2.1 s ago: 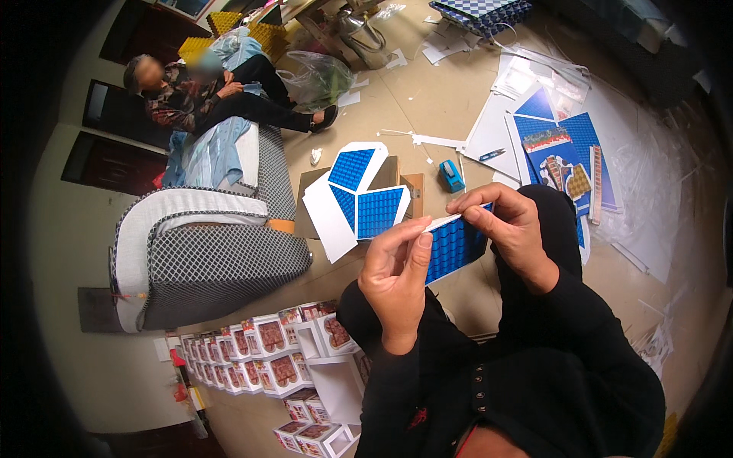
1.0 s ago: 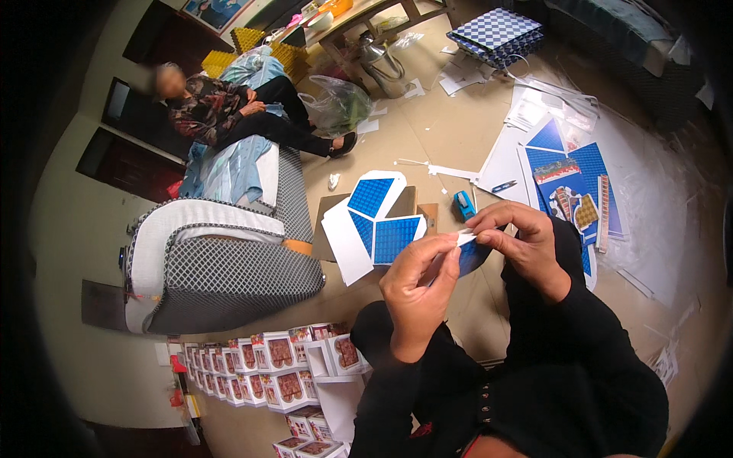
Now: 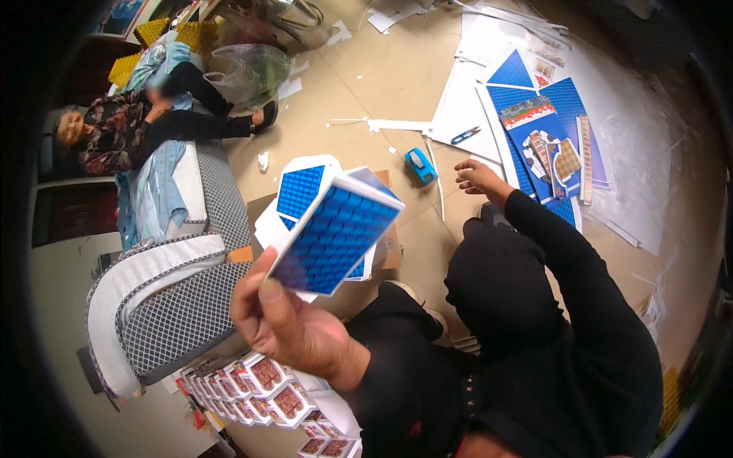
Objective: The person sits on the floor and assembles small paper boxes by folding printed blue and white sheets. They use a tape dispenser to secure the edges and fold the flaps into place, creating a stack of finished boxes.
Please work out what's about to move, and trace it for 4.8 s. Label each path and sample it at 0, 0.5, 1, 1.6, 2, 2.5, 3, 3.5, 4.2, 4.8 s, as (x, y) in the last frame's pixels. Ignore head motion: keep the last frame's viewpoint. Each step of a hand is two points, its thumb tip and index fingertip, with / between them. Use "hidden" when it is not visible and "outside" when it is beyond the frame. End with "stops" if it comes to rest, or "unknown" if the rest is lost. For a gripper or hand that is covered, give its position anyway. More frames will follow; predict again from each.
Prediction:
blue and white roof-patterned paper box: (336, 235) (344, 241) (343, 234) (346, 226) (346, 224) (347, 234) (344, 240) (347, 237) (343, 238) (414, 338)
left hand: (261, 289)/(251, 274) (235, 299)/(230, 279) (249, 290)/(245, 264) (254, 272)/(253, 247) (274, 264)/(265, 253) (260, 279)/(258, 262) (258, 282)/(257, 269) (266, 281)/(264, 269) (288, 268)/(279, 257) (353, 312)/(349, 294)
right hand: (458, 172)/(455, 170) (427, 172)/(428, 173) (426, 174)/(428, 181) (435, 185)/(441, 191) (438, 187)/(444, 193) (437, 185)/(439, 191) (438, 190)/(442, 188) (431, 180)/(434, 183) (428, 188)/(434, 192) (423, 281)/(407, 256)

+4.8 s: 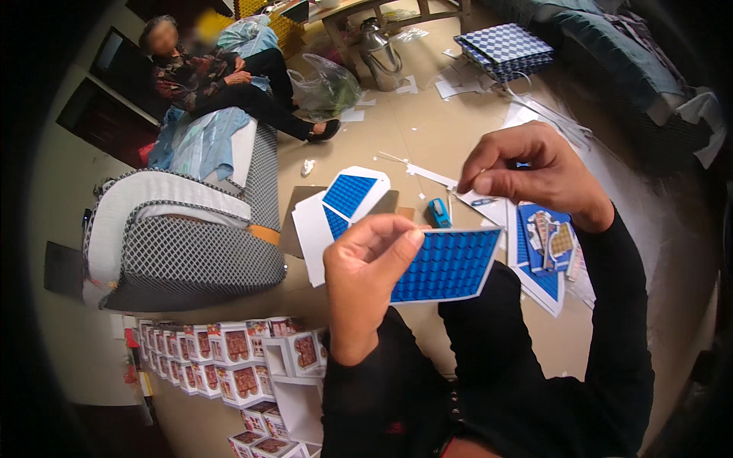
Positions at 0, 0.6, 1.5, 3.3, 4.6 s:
blue and white roof-patterned paper box: (444, 266) (465, 365) (527, 349) (525, 357) (522, 355)
strip of clear tape: (475, 183) (470, 333) (555, 315) (529, 314) (534, 312)
left hand: (414, 232)/(412, 224) (438, 320)/(434, 298) (527, 304)/(526, 297) (520, 311)/(521, 304) (512, 308)/(510, 301)
right hand: (479, 188)/(468, 187) (488, 339)/(476, 317) (562, 312)/(560, 242) (542, 318)/(549, 308) (558, 312)/(557, 288)

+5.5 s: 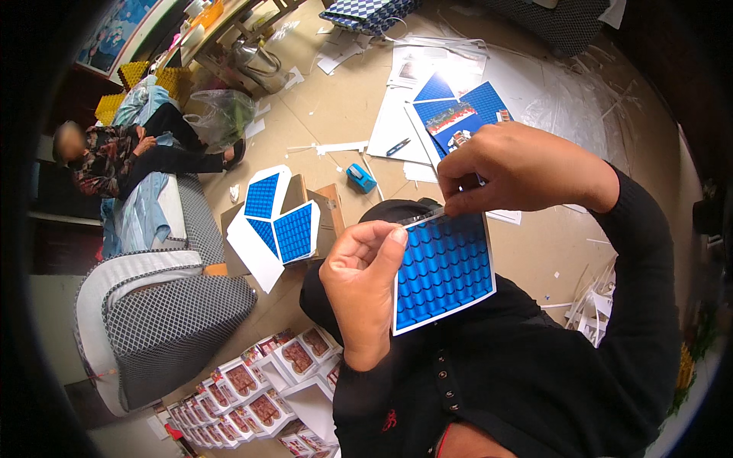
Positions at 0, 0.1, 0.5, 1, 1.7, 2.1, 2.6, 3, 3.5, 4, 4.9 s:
blue and white roof-patterned paper box: (444, 269) (445, 269) (445, 269) (445, 284) (442, 285) (445, 277) (444, 285) (434, 288) (439, 295) (448, 298) (353, 295)
left hand: (398, 231)/(394, 227) (400, 231)/(395, 227) (396, 233)/(391, 231) (399, 237)/(393, 233) (390, 240)/(377, 227) (392, 242)/(389, 230) (384, 239)/(383, 232) (394, 243)/(394, 228) (401, 252)/(402, 241) (408, 259)/(410, 250) (306, 348)/(291, 342)
right hand: (458, 207)/(464, 198) (459, 208)/(464, 199) (464, 204)/(460, 192) (440, 238)/(426, 224) (433, 236)/(432, 227) (458, 213)/(417, 224) (439, 234)/(435, 224) (424, 242)/(423, 230) (427, 251)/(407, 235) (475, 250)/(405, 224) (453, 208)/(414, 168)

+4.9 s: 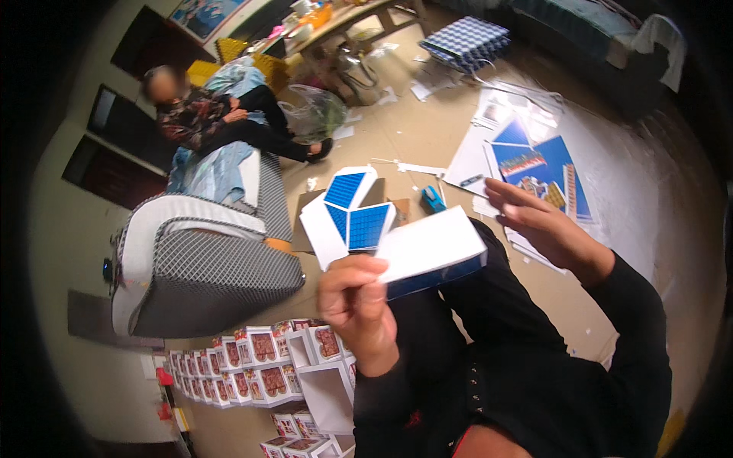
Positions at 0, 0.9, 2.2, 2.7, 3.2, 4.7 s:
blue and white roof-patterned paper box: (428, 251) (430, 236) (409, 251) (395, 243) (393, 241) (344, 178)
left hand: (378, 284)/(366, 277) (413, 300)/(420, 304) (374, 268)/(368, 251) (404, 288)/(393, 277) (428, 284)/(424, 277) (312, 199)/(298, 191)
right hand: (511, 211)/(485, 186) (457, 245)/(443, 202) (445, 271)/(423, 225) (433, 255)/(414, 207) (432, 236)/(415, 203) (440, 207)/(441, 209)

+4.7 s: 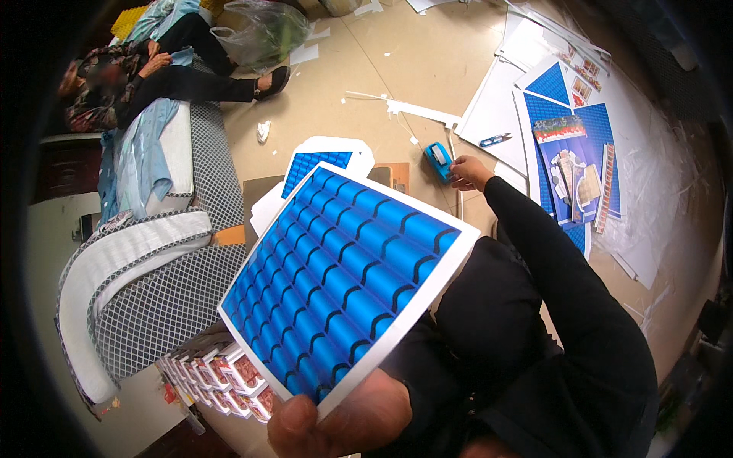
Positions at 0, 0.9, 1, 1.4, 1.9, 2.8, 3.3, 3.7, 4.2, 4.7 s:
blue and white roof-patterned paper box: (338, 281) (358, 261) (352, 262) (351, 262) (423, 270) outside outside outside outside outside
strip of clear tape: hidden hidden hidden hidden (511, 147) outside outside outside outside outside
left hand: (292, 408)/(244, 371) (309, 390)/(260, 356) (291, 386)/(248, 355) (292, 387)/(250, 353) (379, 313)/(362, 288) outside outside outside/(473, 447) outside/(467, 435) (459, 457)/(466, 440)
right hand: (449, 169)/(450, 169) (454, 174)/(453, 177) (454, 176)/(454, 178) (453, 182)/(454, 183) (526, 137)/(526, 143) outside outside outside outside outside

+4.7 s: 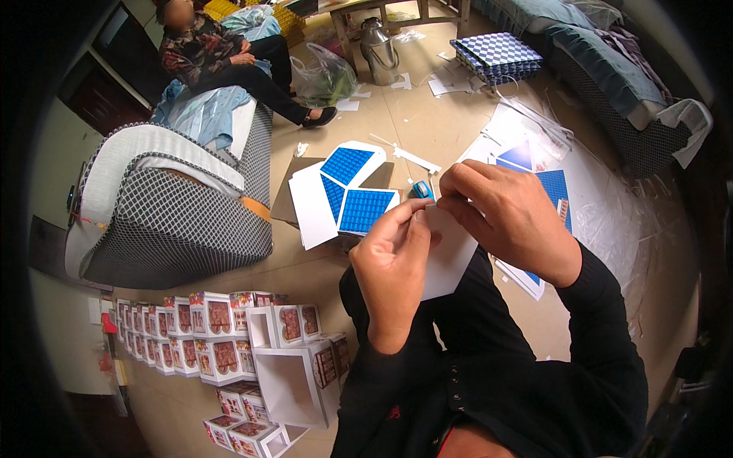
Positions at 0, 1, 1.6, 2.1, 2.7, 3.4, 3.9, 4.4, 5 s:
blue and white roof-patterned paper box: (447, 254) (442, 247) (427, 248) (428, 246) (428, 266) (426, 275) (421, 286) (432, 298) (457, 240)
left hand: (421, 212)/(425, 202) (424, 219)/(417, 210) (395, 226)/(391, 216) (403, 235)/(399, 220) (404, 240)/(389, 217) (408, 250)/(402, 237) (418, 262)/(412, 249) (423, 270)/(418, 258) (455, 302)/(451, 296)
right hand: (453, 207)/(461, 194) (456, 217)/(459, 182) (476, 203)/(475, 185) (448, 252)/(428, 223) (437, 244)/(434, 227) (446, 246)/(439, 227) (432, 265)/(424, 245) (436, 276)/(426, 255) (538, 208)/(504, 168)

